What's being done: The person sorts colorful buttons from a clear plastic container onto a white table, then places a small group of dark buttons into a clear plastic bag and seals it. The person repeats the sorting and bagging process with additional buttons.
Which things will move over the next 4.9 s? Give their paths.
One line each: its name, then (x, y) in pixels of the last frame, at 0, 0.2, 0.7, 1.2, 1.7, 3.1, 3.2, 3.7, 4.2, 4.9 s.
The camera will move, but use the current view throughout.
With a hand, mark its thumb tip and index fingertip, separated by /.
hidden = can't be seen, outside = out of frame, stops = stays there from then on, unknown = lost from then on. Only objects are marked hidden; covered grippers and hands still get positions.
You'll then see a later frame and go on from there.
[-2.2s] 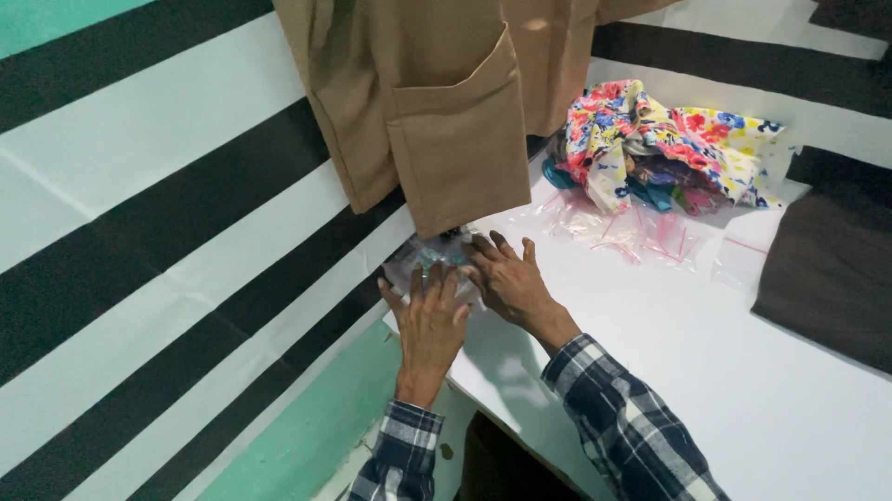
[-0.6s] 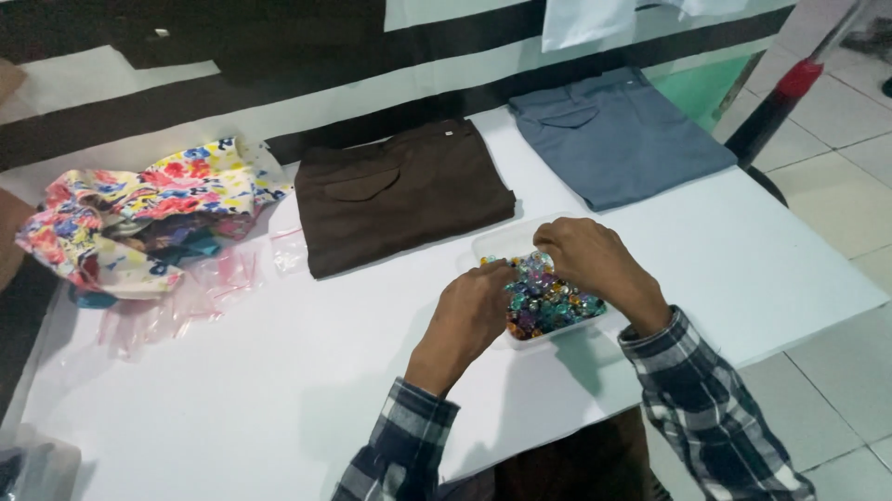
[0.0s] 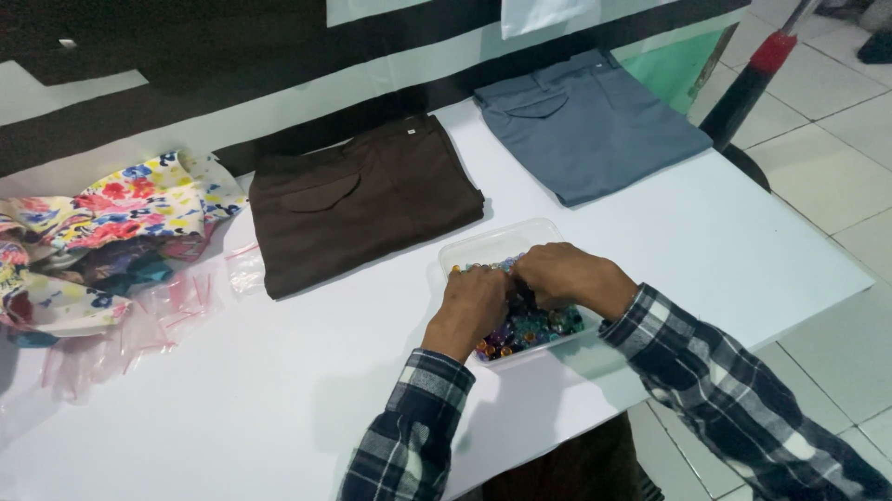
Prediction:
left hand: (492, 301)/(497, 298) (500, 301)/(509, 298) (497, 304)/(525, 300) (493, 293)/(510, 288) (477, 280)/(494, 271) (469, 283)/(482, 271) (470, 283)/(484, 272) (490, 287)/(499, 273) (511, 257)/(514, 257) (518, 271)/(505, 246)
right hand: (542, 293)/(534, 286) (541, 293)/(533, 291) (541, 289)/(532, 293) (540, 289)/(535, 286) (530, 276)/(526, 277) (522, 270)/(513, 267) (515, 274)/(513, 265) (533, 273)/(538, 273) (514, 266)/(509, 261) (519, 260)/(515, 239)

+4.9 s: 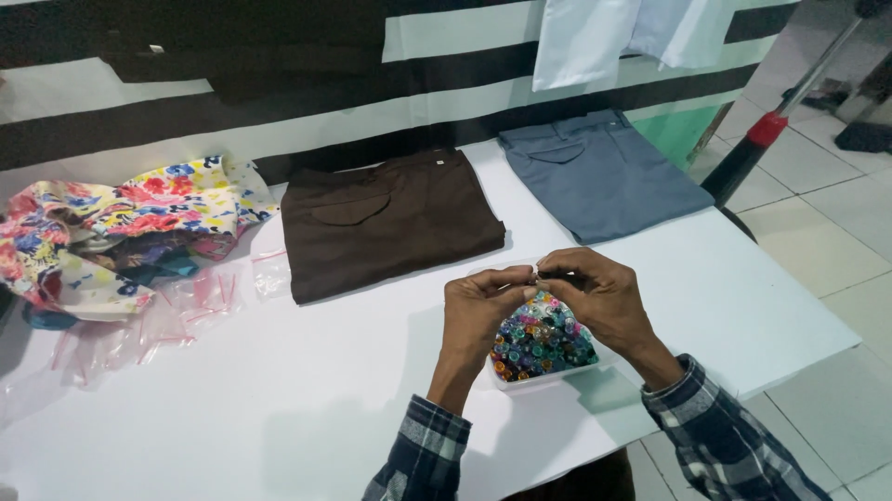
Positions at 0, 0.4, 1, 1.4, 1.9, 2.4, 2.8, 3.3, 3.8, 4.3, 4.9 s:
small black button: (531, 280) (490, 296) (392, 350) stops
small black button: (539, 277) (498, 294) (403, 343) stops
left hand: (540, 294)/(529, 272) (502, 304)/(493, 286) (388, 353)/(391, 342) (388, 353)/(392, 337) (392, 354)/(386, 332) (523, 320)/(532, 314) (523, 328)/(517, 319) (508, 321)/(513, 324) (532, 311)/(534, 311) (509, 313)/(510, 312) (524, 308)/(542, 288)
right hand: (542, 285)/(541, 265) (506, 304)/(500, 285) (405, 350)/(402, 339) (411, 353)/(407, 334) (408, 355)/(401, 327) (565, 308)/(550, 304) (548, 312)/(539, 305) (551, 300)/(540, 298) (568, 304)/(564, 302) (557, 317)/(553, 311) (552, 299)/(544, 300)

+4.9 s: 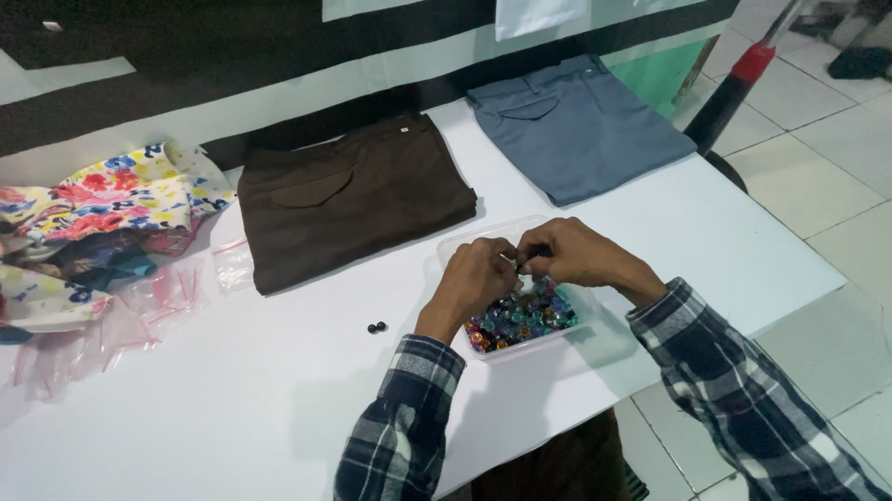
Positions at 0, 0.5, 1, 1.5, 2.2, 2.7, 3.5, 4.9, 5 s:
small black button: hidden (520, 256) (514, 253) (505, 259) (486, 264) stops
left hand: (499, 279)/(516, 257) (521, 260)/(524, 247) (524, 256)/(518, 242) (514, 264)/(504, 249) (487, 271)/(489, 259) (482, 262)/(482, 252) stops
right hand: (525, 268)/(518, 270) (529, 254)/(520, 247) (538, 242)/(523, 228) (516, 257)/(507, 238) (533, 279)/(524, 274) (547, 284)/(539, 284) (510, 286)/(505, 288) (530, 262)/(519, 266) (550, 276)/(535, 278)

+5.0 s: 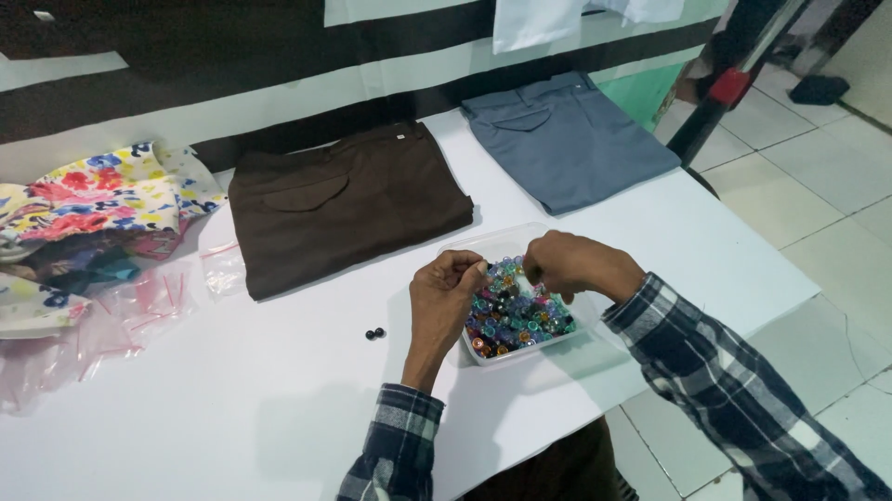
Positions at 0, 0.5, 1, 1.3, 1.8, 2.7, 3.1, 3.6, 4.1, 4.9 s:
right hand: (550, 283)/(535, 284) (540, 289)/(530, 291) (542, 274)/(527, 275) (544, 307)/(527, 312) (544, 280)/(524, 282) (551, 277)/(543, 273) (540, 278)/(537, 276) (532, 271)/(528, 270) (527, 268)/(517, 263) (548, 279)/(537, 266)

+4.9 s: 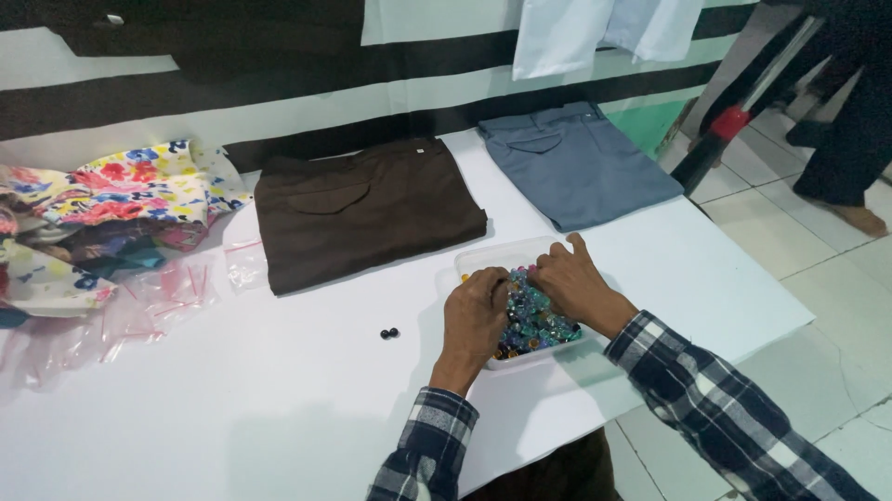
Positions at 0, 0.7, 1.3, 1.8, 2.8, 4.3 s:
small black button: hidden hidden (506, 279) (383, 356) (389, 343) hidden
small black button: hidden hidden (515, 279) (408, 353) (396, 341) hidden
left hand: (503, 286)/(509, 276) (507, 283)/(510, 273) (512, 286)/(506, 271) (381, 363)/(379, 352) (385, 351)/(386, 339) (437, 328)/(434, 323)
right hand: (555, 292)/(545, 279) (547, 289)/(542, 277) (519, 288)/(514, 269) (410, 364)/(406, 346) (405, 345)/(404, 335) (451, 343)/(447, 323)

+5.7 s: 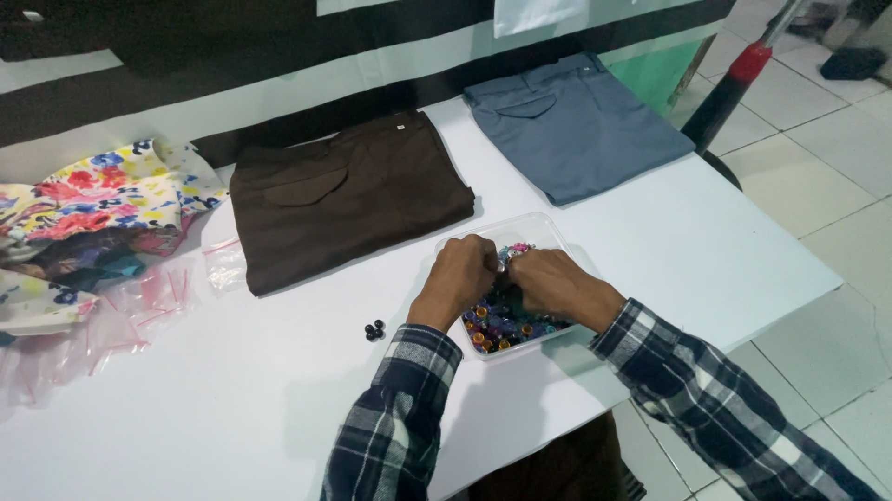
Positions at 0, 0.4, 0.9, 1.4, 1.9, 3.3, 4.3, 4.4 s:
small black button: hidden hidden hidden (514, 256) (511, 254) (361, 351) (369, 344) (369, 344)
small black button: hidden hidden hidden (524, 260) (519, 257) (380, 348) (378, 340) (378, 340)
left hand: (482, 272)/(494, 269) (492, 270)/(504, 266) (490, 284)/(495, 283) (510, 258)/(519, 252) (514, 248)/(518, 247) (360, 361)/(356, 347) (367, 353)/(363, 345) (367, 353)/(362, 345)
right hand: (527, 287)/(526, 287) (530, 266)/(519, 262) (534, 269)/(520, 266) (536, 264)/(523, 249) (524, 261)/(517, 246) (384, 351)/(380, 340) (385, 345)/(385, 333) (385, 346)/(384, 334)

